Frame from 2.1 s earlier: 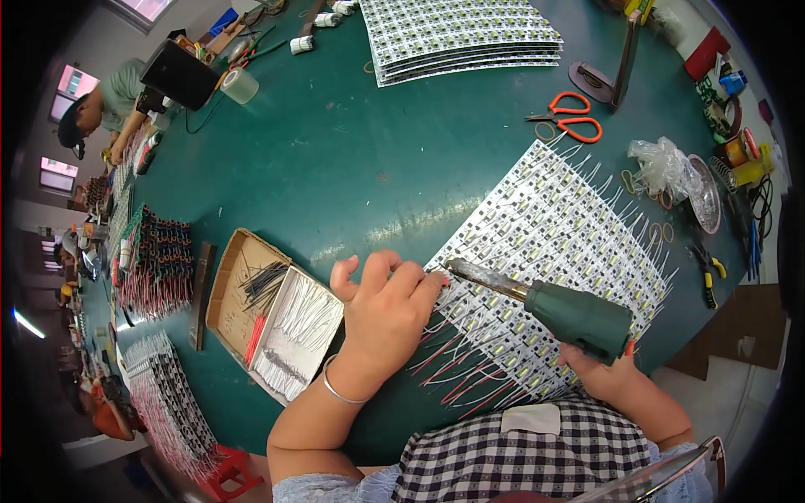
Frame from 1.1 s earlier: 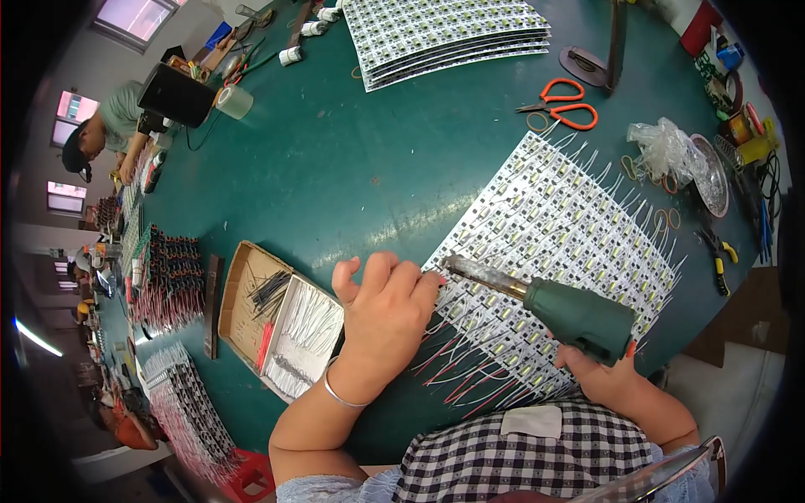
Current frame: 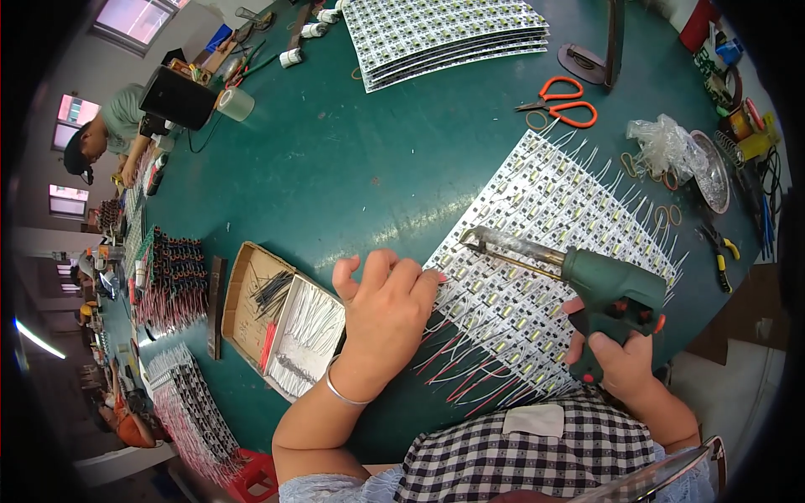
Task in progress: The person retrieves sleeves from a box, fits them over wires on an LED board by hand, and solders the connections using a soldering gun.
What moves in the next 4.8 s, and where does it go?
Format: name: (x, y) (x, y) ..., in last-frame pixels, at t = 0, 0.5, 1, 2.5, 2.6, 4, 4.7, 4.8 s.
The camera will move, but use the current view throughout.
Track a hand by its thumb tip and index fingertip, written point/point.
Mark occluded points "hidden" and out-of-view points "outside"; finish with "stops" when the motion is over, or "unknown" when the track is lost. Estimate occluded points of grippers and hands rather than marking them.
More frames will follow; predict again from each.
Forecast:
green soldering gun: (599, 279) (594, 325) (568, 329) (574, 346) (573, 347) (581, 358) (601, 356) (602, 363)
left hand: (422, 286)/(431, 281) (433, 300)/(445, 292) (435, 298)/(448, 291) (447, 309)/(459, 303) (448, 310)/(460, 304) (467, 322)/(472, 317) (467, 325)/(471, 320) (475, 334)/(483, 324)
right hand: (592, 338)/(586, 288) (584, 363)/(579, 326) (561, 376)/(570, 329) (569, 385)/(582, 338) (569, 386)/(583, 338) (578, 396)/(593, 346) (587, 394)/(594, 358) (589, 400)/(594, 367)

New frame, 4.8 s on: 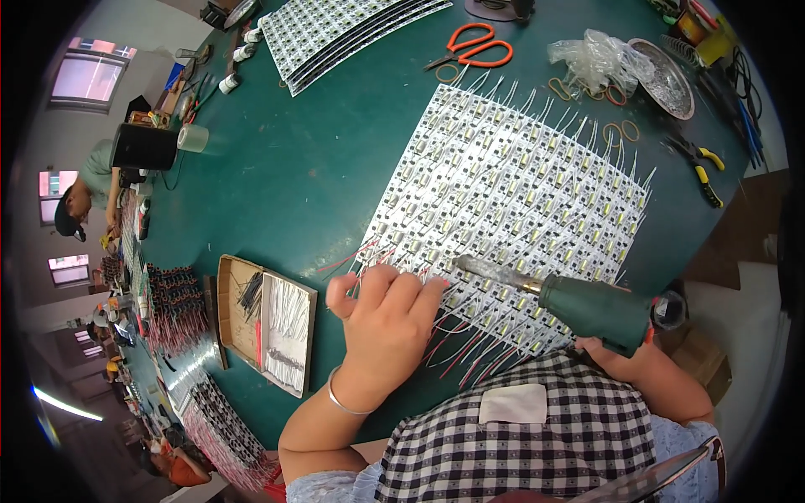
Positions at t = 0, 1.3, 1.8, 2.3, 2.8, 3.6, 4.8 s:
green soldering gun: (581, 306) (582, 313) (588, 322) (578, 328) (570, 333) (604, 328) (599, 340)
left hand: (425, 295)/(432, 284) (433, 290)/(443, 287) (442, 303)/(453, 293) (443, 299)/(455, 295) (445, 300)/(455, 293) (451, 304)/(459, 297) (463, 310)/(472, 301)
right hand: (574, 348)/(572, 312) (573, 360)/(575, 316) (582, 357)/(588, 312) (575, 364)/(582, 312) (570, 368)/(579, 316) (588, 365)/(594, 321) (586, 368)/(582, 338)

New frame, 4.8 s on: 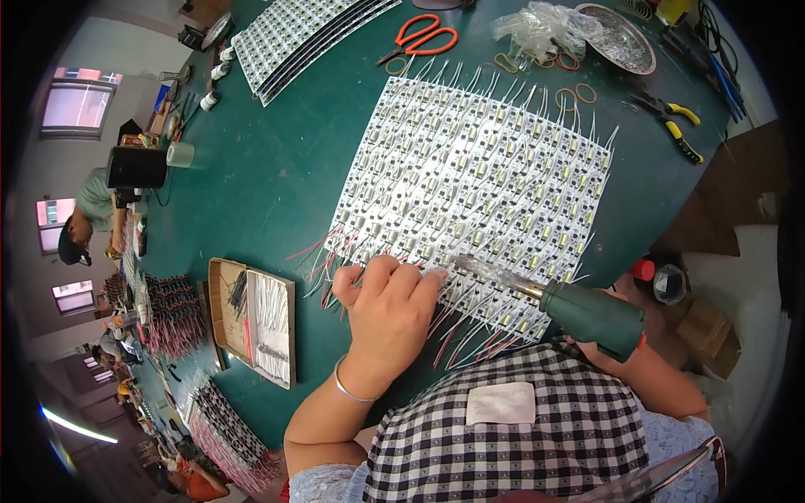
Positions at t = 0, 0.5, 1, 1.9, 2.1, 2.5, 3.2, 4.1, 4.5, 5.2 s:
green soldering gun: (580, 312) (597, 314) (580, 322) (608, 332) (603, 332) (593, 331) (615, 340) (600, 345) (625, 350) (604, 340)
left hand: (427, 286)/(436, 277) (438, 298)/(450, 283) (444, 298)/(453, 283) (454, 303)/(465, 293) (456, 304)/(473, 295) (461, 305)/(471, 292) (464, 306)/(474, 294) (476, 311)/(484, 299) stops
right hand: (569, 343)/(561, 311) (590, 345)/(579, 308) (569, 351)/(568, 313) (597, 359)/(585, 315) (589, 353)/(585, 333) (582, 360)/(579, 325) (604, 382)/(597, 314) (586, 370)/(584, 336) (614, 359)/(602, 329) (589, 366)/(588, 332)

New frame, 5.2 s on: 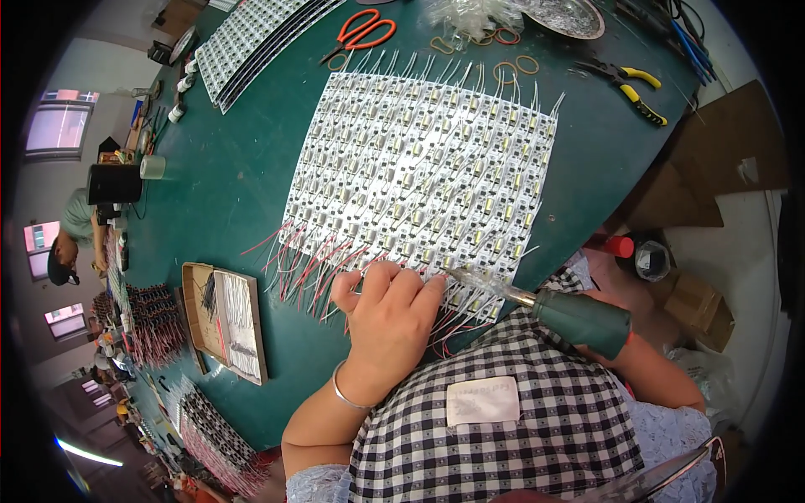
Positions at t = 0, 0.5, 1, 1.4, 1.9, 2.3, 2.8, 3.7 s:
green soldering gun: (572, 318) (587, 320) (604, 320) (595, 326) (584, 327) (602, 326) (611, 328) (595, 330)
left hand: (427, 296)/(436, 282) (427, 295)/(436, 283) (434, 306)/(444, 291) (442, 304)/(460, 291) (448, 302)/(457, 291) (447, 302)/(457, 292) (458, 307)/(475, 297) (467, 305)/(474, 295)
right hand: (560, 347)/(554, 310) (586, 329)/(567, 302) (593, 358)/(583, 302) (584, 346)/(574, 317) (575, 343)/(567, 317) (591, 347)/(580, 304) (625, 344)/(596, 318) (581, 347)/(577, 325)

